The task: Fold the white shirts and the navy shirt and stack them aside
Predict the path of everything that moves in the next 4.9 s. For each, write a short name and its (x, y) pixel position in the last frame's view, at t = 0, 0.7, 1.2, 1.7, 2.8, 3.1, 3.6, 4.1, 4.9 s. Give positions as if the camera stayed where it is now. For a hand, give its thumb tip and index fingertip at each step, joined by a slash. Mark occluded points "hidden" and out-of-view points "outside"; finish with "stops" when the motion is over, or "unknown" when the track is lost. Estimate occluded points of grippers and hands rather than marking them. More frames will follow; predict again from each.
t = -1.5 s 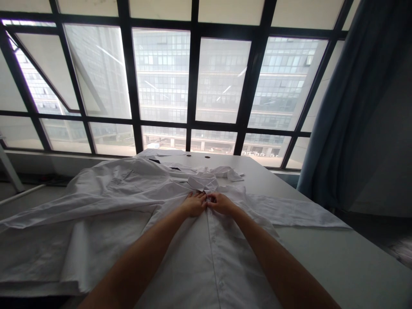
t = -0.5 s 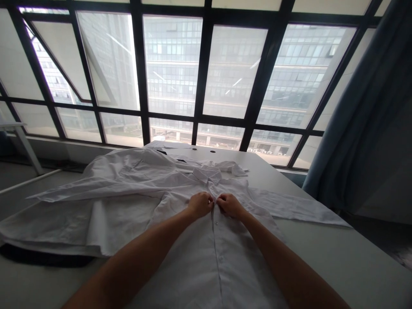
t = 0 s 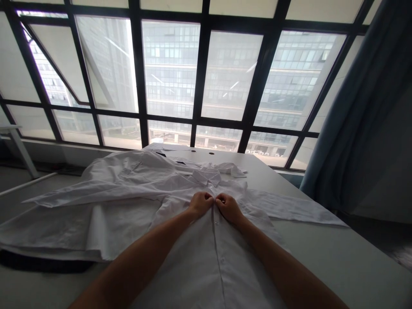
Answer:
white long-sleeved button-up shirt: (214, 233) (215, 234) (215, 234) (214, 233) (213, 232) (212, 229) (211, 224) (212, 221) (216, 238)
left hand: (212, 199)/(214, 202) (214, 200)/(213, 203) (216, 199)/(214, 203) (215, 200)/(211, 204) (211, 202)/(209, 196) (202, 195)/(197, 188) (191, 187)/(186, 182) (161, 180)/(161, 178) (157, 169)/(151, 174)
right hand: (217, 200)/(216, 202) (217, 197)/(216, 200) (214, 198)/(216, 201) (213, 201)/(215, 202) (217, 200)/(216, 200) (229, 197)/(235, 193) (253, 194)/(260, 192) (257, 198)/(259, 195) (242, 218)/(240, 215)

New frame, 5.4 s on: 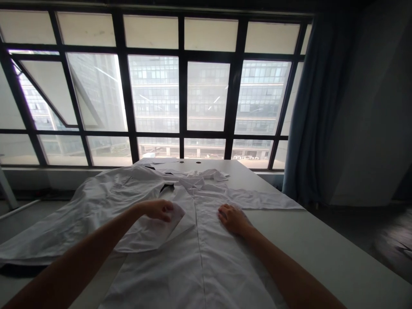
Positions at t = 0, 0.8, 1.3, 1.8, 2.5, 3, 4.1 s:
white long-sleeved button-up shirt: (198, 232) (198, 239) (199, 236) (198, 233) (197, 232) (199, 227) (197, 240)
left hand: (170, 221)/(174, 214) (191, 202)/(192, 204) (178, 236)/(183, 239) (178, 202)/(174, 201) (165, 191)/(163, 195) (175, 183)/(170, 187) unknown

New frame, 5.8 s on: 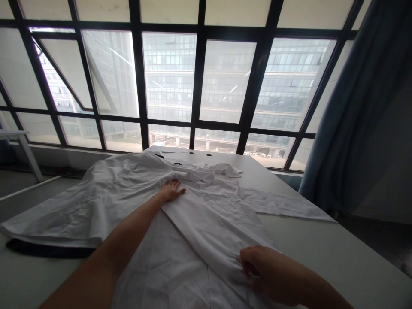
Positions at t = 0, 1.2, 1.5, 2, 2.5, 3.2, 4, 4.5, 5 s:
white long-sleeved button-up shirt: (203, 232) (206, 233) (206, 233) (206, 233) (206, 231) (203, 235) (192, 253) (191, 253) (182, 259)
left hand: (185, 190)/(180, 183) (183, 187)/(180, 181) (184, 185)/(182, 179) (207, 220)/(207, 206) (179, 194)/(179, 187) (177, 196)/(177, 191) (177, 220)/(178, 211) (183, 231)/(187, 224) (160, 194)/(167, 207)
right hand: (259, 288)/(249, 281) (206, 280)/(198, 240) (207, 282)/(198, 240) (210, 250)/(205, 225) (212, 252)/(209, 229) (274, 211)/(281, 209) (216, 232)/(217, 224) (203, 216)/(203, 204) (182, 260)/(175, 246)

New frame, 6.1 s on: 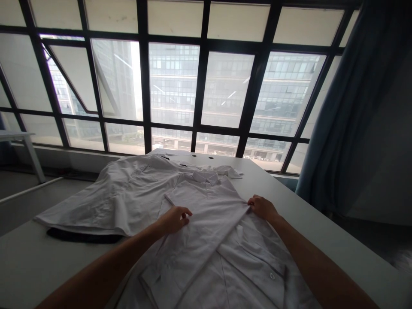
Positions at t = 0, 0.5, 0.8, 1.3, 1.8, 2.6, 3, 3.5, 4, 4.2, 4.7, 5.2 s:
white long-sleeved button-up shirt: (209, 235) (205, 230) (204, 226) (205, 227) (206, 226) (208, 231) (212, 232) (215, 231) (216, 233) (217, 233) (217, 234) (211, 235)
left hand: (188, 220)/(192, 216) (200, 232)/(202, 218) (201, 233)/(202, 218) (208, 246)/(210, 224) (207, 244)/(210, 223) (185, 210)/(184, 202) (185, 208)/(183, 198) (186, 212)/(183, 200) (171, 225)/(168, 208) (168, 231)/(171, 214) (170, 223)/(172, 214) (175, 228)/(178, 219)
right hand: (252, 203)/(249, 205) (220, 194)/(224, 190) (225, 186)/(227, 183) (231, 182)/(233, 180) (232, 182)/(230, 181) (226, 203)/(228, 196) (240, 205)/(243, 199) (252, 214)/(258, 206) (272, 230)/(264, 217) (274, 235)/(266, 230) (274, 233)/(269, 234) (231, 235)/(230, 233)

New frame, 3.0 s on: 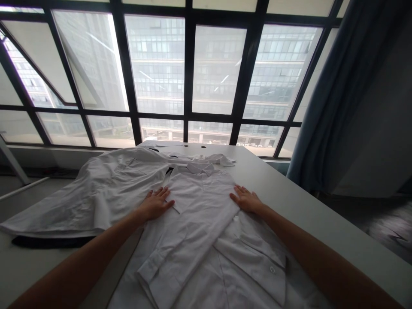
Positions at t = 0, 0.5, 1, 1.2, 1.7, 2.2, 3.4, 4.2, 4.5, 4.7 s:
white long-sleeved button-up shirt: (203, 222) (205, 221) (205, 224) (205, 224) (205, 225) (197, 227) (214, 229) (210, 227) (211, 231) (212, 228)
left hand: (173, 201)/(171, 191) (174, 205)/(171, 193) (157, 220)/(154, 202) (152, 227)/(157, 208) (156, 218)/(159, 208) (157, 225)/(162, 214) unknown
right hand: (230, 193)/(234, 186) (242, 201)/(249, 192) (261, 216)/(254, 203) (263, 221)/(255, 216) (263, 220)/(259, 220) (218, 226)/(218, 223) (227, 228)/(226, 225) (221, 230)/(219, 222) (220, 243)/(219, 238) (224, 285)/(206, 266)

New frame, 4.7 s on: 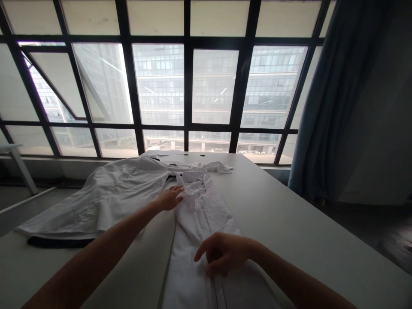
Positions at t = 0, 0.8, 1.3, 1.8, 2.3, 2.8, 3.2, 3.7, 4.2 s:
white long-sleeved button-up shirt: (204, 230) (202, 219) (202, 220) (202, 218) (205, 227) (203, 223) stops
left hand: (183, 198)/(186, 191) (190, 186)/(189, 186) (186, 185)/(183, 180) (187, 183)/(185, 181) (197, 219)/(196, 205) (208, 290)/(215, 240) (202, 255)/(216, 246) (199, 220)/(203, 205) (205, 201)/(203, 204)
right hand: (208, 276)/(196, 263) (209, 278)/(203, 274) (215, 288)/(207, 287) (215, 285)/(218, 282) (210, 231)/(206, 215) (209, 223)/(205, 214) (207, 225)/(206, 215) (209, 227)/(204, 215) (208, 229)/(202, 217)

